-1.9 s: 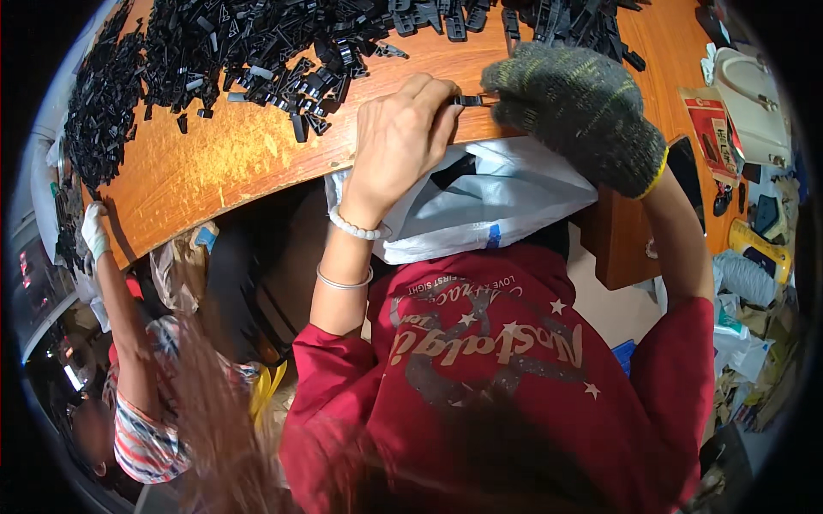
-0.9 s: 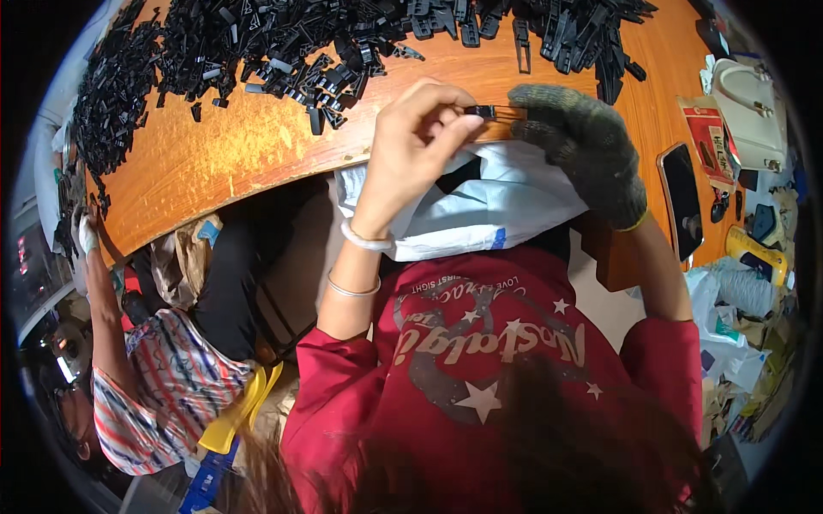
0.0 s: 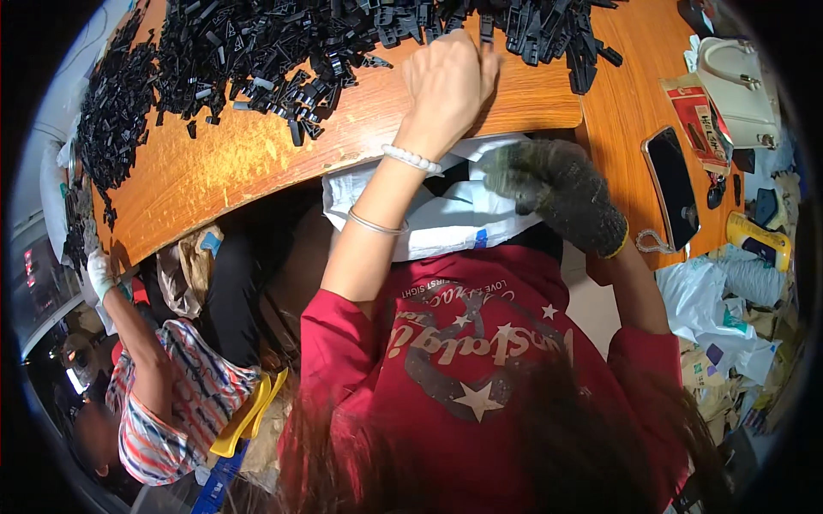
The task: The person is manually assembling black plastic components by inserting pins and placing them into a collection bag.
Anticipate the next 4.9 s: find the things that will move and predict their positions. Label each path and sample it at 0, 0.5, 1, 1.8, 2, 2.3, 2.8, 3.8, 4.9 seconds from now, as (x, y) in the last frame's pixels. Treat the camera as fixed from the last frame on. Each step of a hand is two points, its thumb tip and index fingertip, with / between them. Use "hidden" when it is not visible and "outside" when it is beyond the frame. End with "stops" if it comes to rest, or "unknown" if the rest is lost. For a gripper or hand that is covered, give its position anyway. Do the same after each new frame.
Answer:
long slotted black clip base: (486, 32) (481, 102) (480, 102) (478, 108) (478, 110) (477, 112) (485, 134) hidden hidden
small black plastic clip lever: (377, 62) (416, 79) (455, 99) (438, 112) (433, 116) (424, 122) (463, 134) hidden hidden
long slotted black clip base: hidden hidden hidden hidden hidden hidden hidden (480, 68) (465, 95)
left hand: (498, 60)/(463, 58) (411, 77)/(407, 70) (450, 105)/(443, 95) (440, 129)/(438, 113) (447, 119)/(444, 102) (412, 118)/(423, 109) (459, 130)/(454, 118) (430, 97)/(423, 92) (434, 111)/(433, 96)
right hand: (504, 187)/(492, 166) (501, 122)/(481, 84) (489, 122)/(484, 90) (475, 119)/(466, 95) (460, 124)/(463, 99) (493, 129)/(474, 101) (487, 152)/(475, 124) (462, 127)/(445, 89) (490, 117)/(473, 94)

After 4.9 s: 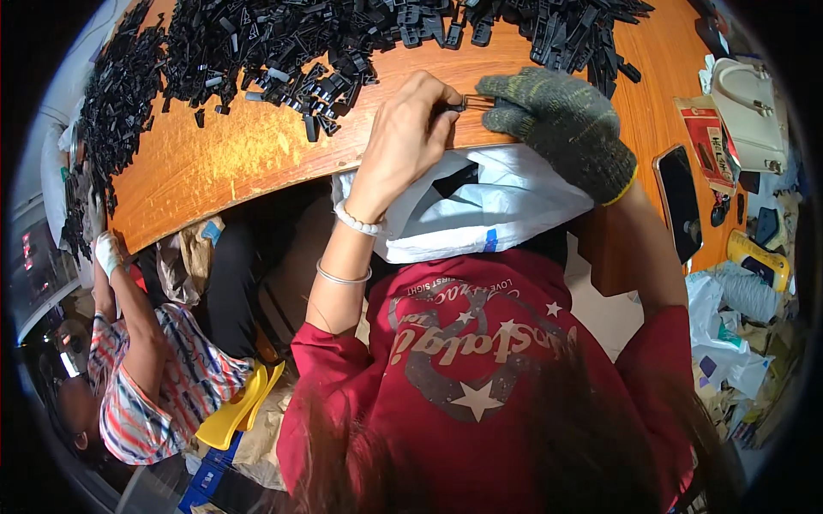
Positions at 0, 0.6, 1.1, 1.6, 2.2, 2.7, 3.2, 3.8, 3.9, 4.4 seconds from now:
long slotted black clip base: (484, 102) (474, 107) (466, 111) (494, 144) hidden hidden hidden hidden hidden hidden
small black plastic clip lever: (453, 104) (451, 117) (424, 113) (470, 145) hidden hidden hidden hidden hidden hidden
long slotted black clip base: hidden hidden (453, 28) (453, 28) (456, 33) (476, 93) (482, 85) (507, 86) (514, 82) (500, 98)
small black plastic clip lever: hidden hidden hidden hidden hidden hidden (406, 61) (455, 87) (457, 86) (476, 97)
left hand: (451, 115)/(451, 100) (450, 125)/(443, 101) (425, 118)/(416, 97) (456, 132)/(462, 145) (462, 51)/(433, 45) (374, 81)/(365, 71) (404, 70)/(395, 52) (464, 105)/(448, 94) (471, 99)/(444, 86) (475, 98)/(468, 91)
right hand: (507, 125)/(492, 101) (471, 137)/(456, 113) (478, 126)/(478, 107) (514, 157)/(491, 121) (507, 172)/(491, 157) (490, 126)/(469, 106) (488, 133)/(475, 105) (520, 132)/(504, 96) (524, 127)/(508, 91) (513, 121)/(501, 96)

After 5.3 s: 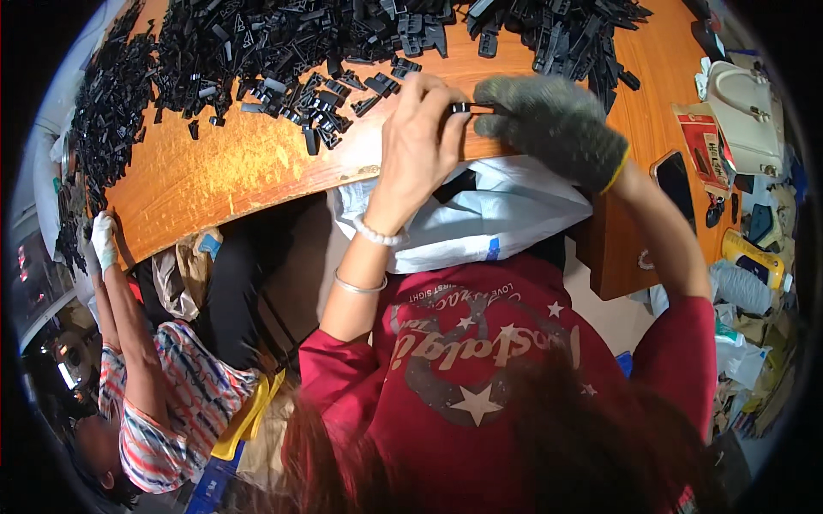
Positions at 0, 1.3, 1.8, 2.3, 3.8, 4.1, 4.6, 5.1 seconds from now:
long slotted black clip base: (489, 41) (486, 40) (523, 96) (507, 108) hidden (493, 141) (517, 161) hidden
small black plastic clip lever: hidden hidden hidden (462, 110) hidden (460, 139) (488, 158) hidden
left hand: (460, 117)/(458, 107) (491, 63)/(462, 73) (440, 84)/(416, 89) (459, 125)/(445, 112) (462, 126)/(459, 116) (459, 145)/(459, 136) (482, 158)/(479, 156) (541, 57)/(514, 66)
right hand: (494, 127)/(488, 97) (513, 183)/(498, 159) (523, 124)/(499, 106) (517, 129)/(498, 105) (477, 132)/(480, 103) (520, 140)/(501, 115) (518, 176)/(501, 141) (542, 176)/(532, 155)

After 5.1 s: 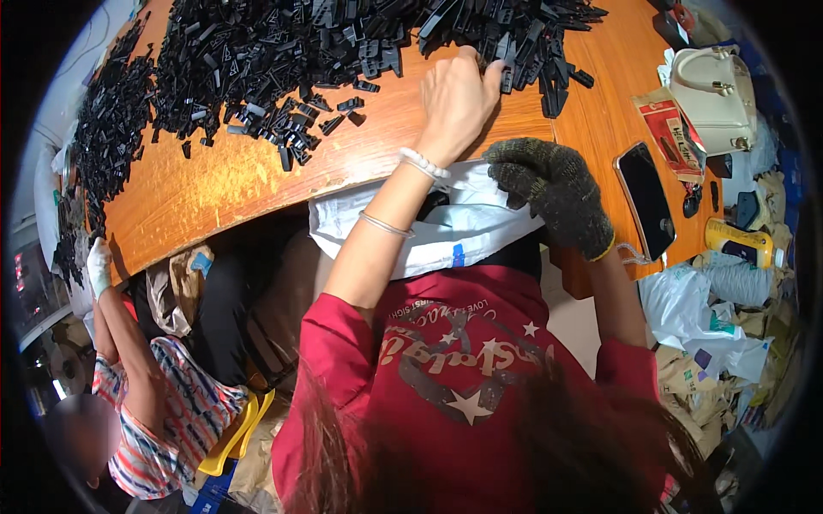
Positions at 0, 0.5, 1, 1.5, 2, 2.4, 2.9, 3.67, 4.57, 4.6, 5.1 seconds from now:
long slotted black clip base: hidden (458, 137) (460, 125) (435, 122) (423, 121) (424, 124) (425, 128) (444, 200) hidden hidden hidden
small black plastic clip lever: (350, 104) (350, 104) (376, 113) (400, 123) (400, 124) (396, 129) (391, 135) (426, 206) hidden hidden hidden
left hand: (498, 69)/(475, 80) (430, 148)/(425, 131) (421, 129)/(405, 120) (403, 132)/(388, 125) (403, 133)/(395, 126) (401, 140)/(397, 130) (399, 142)/(390, 133) (413, 200)/(397, 205) (378, 101)/(367, 89) (377, 99)/(365, 86) (412, 128)/(409, 120)
right hand: (500, 175)/(491, 158) (468, 139)/(459, 125) (465, 159)/(449, 131) (453, 141)/(430, 127) (438, 126)/(432, 104) (414, 159)/(394, 118) (441, 149)/(428, 126) (471, 215)/(458, 188) (465, 156)/(446, 130) (464, 158)/(446, 130) (470, 150)/(454, 128)

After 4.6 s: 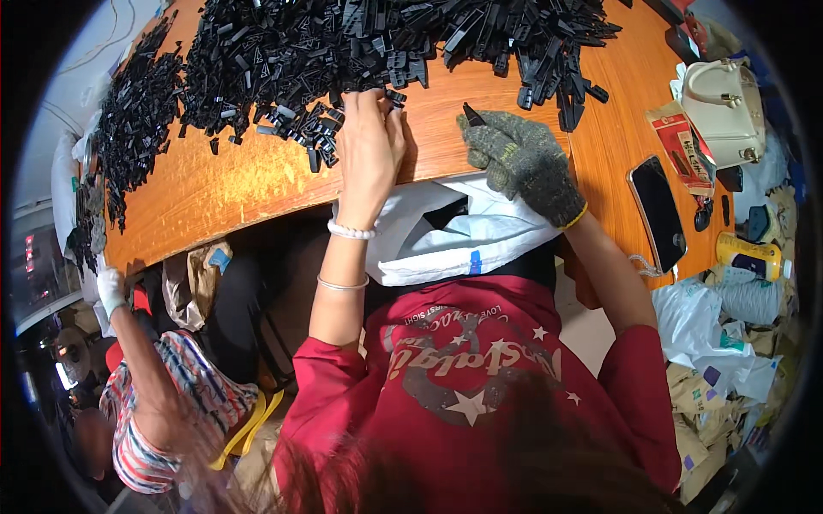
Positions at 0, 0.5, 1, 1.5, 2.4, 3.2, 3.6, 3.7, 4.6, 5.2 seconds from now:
long slotted black clip base: (475, 118) (473, 127) (474, 137) (472, 152) (470, 180) hidden hidden hidden hidden hidden
small black plastic clip lever: hidden (442, 131) (451, 140) (451, 153) (450, 179) hidden hidden hidden hidden hidden
bunch of black plastic clip parts: hidden hidden hidden hidden hidden (419, 19) (437, 58) (431, 62) (403, 72) (403, 72)
small black plastic clip lever: hidden hidden hidden hidden hidden hidden hidden hidden (360, 128) (419, 155)
left hand: (400, 109)/(388, 96) (433, 138)/(430, 131) (448, 147)/(445, 139) (445, 154)/(445, 147) (442, 171)/(448, 168) (443, 10)/outside (450, 53)/(439, 33) (429, 57)/(422, 40) (425, 150)/(417, 138) (416, 163)/(416, 153)
right hand: (482, 168)/(465, 141) (487, 161)/(472, 139) (486, 152)/(473, 126) (460, 168)/(464, 144) (478, 197)/(461, 165) (482, 181)/(462, 165) (463, 159)/(440, 144) (463, 158)/(440, 144) (465, 170)/(448, 143) (476, 170)/(460, 153)

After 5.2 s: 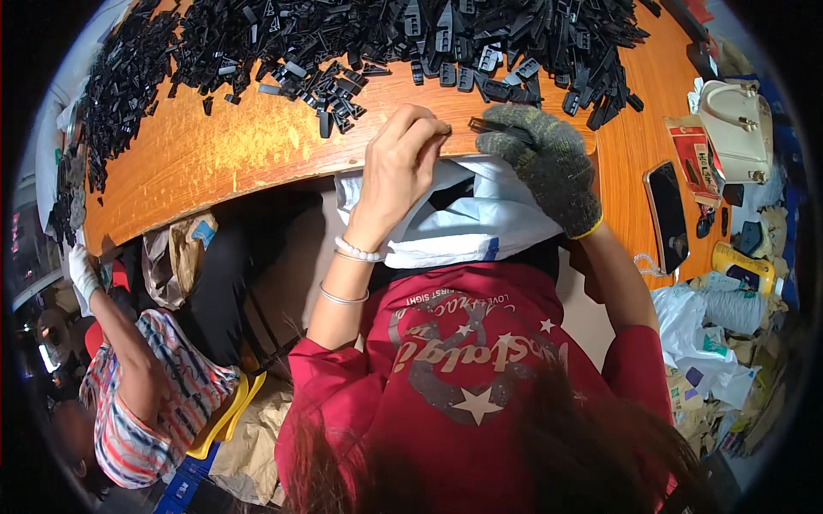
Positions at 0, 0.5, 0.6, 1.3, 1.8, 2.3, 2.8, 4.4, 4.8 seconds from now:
long slotted black clip base: (495, 127) (468, 135) (469, 137) (471, 146) (473, 153) (484, 177) hidden hidden hidden
small black plastic clip lever: (444, 130) (445, 134) (444, 134) (434, 143) (426, 151) (464, 176) hidden hidden hidden
long slotted black clip base: hidden hidden hidden hidden (500, 93) (500, 93) (502, 88) (460, 121) (444, 119)
left hand: (437, 139)/(439, 128) (439, 141)/(441, 126) (438, 140)/(442, 126) (433, 146)/(428, 141) (421, 150)/(400, 144) (451, 167)/(455, 179) (493, 95)/(492, 73) (423, 121)/(423, 116) (429, 132)/(425, 123)
right hand: (501, 153)/(486, 133) (472, 149)/(476, 127) (477, 149)/(474, 128) (460, 154)/(458, 143) (478, 172)/(470, 141) (485, 195)/(472, 163) (499, 213)/(485, 192) (481, 147)/(464, 117) (469, 142)/(443, 105)

